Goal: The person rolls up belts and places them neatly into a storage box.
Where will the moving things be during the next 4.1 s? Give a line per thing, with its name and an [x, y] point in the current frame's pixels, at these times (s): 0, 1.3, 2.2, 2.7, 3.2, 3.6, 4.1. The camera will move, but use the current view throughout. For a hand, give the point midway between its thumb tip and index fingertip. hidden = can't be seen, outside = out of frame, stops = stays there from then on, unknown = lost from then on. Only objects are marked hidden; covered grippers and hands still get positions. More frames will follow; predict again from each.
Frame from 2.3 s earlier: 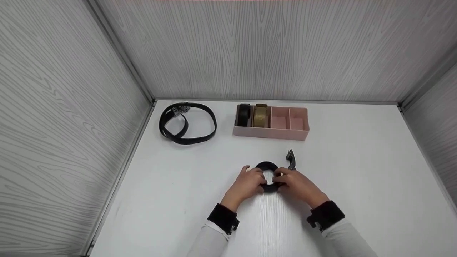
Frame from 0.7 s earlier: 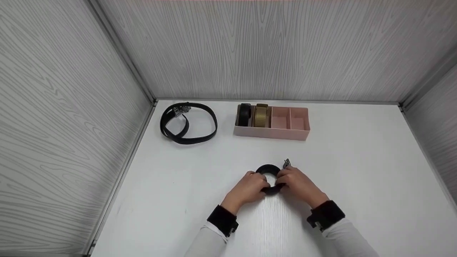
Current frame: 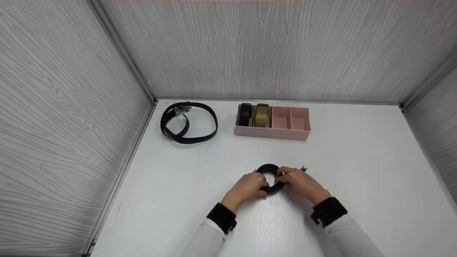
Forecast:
dark belt with dark metal buckle: [270, 178] [272, 176] [272, 172] [273, 174] [281, 165] [285, 151] hidden
left hand: [263, 190] [265, 168] [260, 162] [263, 160] [257, 144] [251, 134] unknown
right hand: [276, 180] [276, 174] [274, 164] [274, 165] [281, 156] [285, 142] unknown

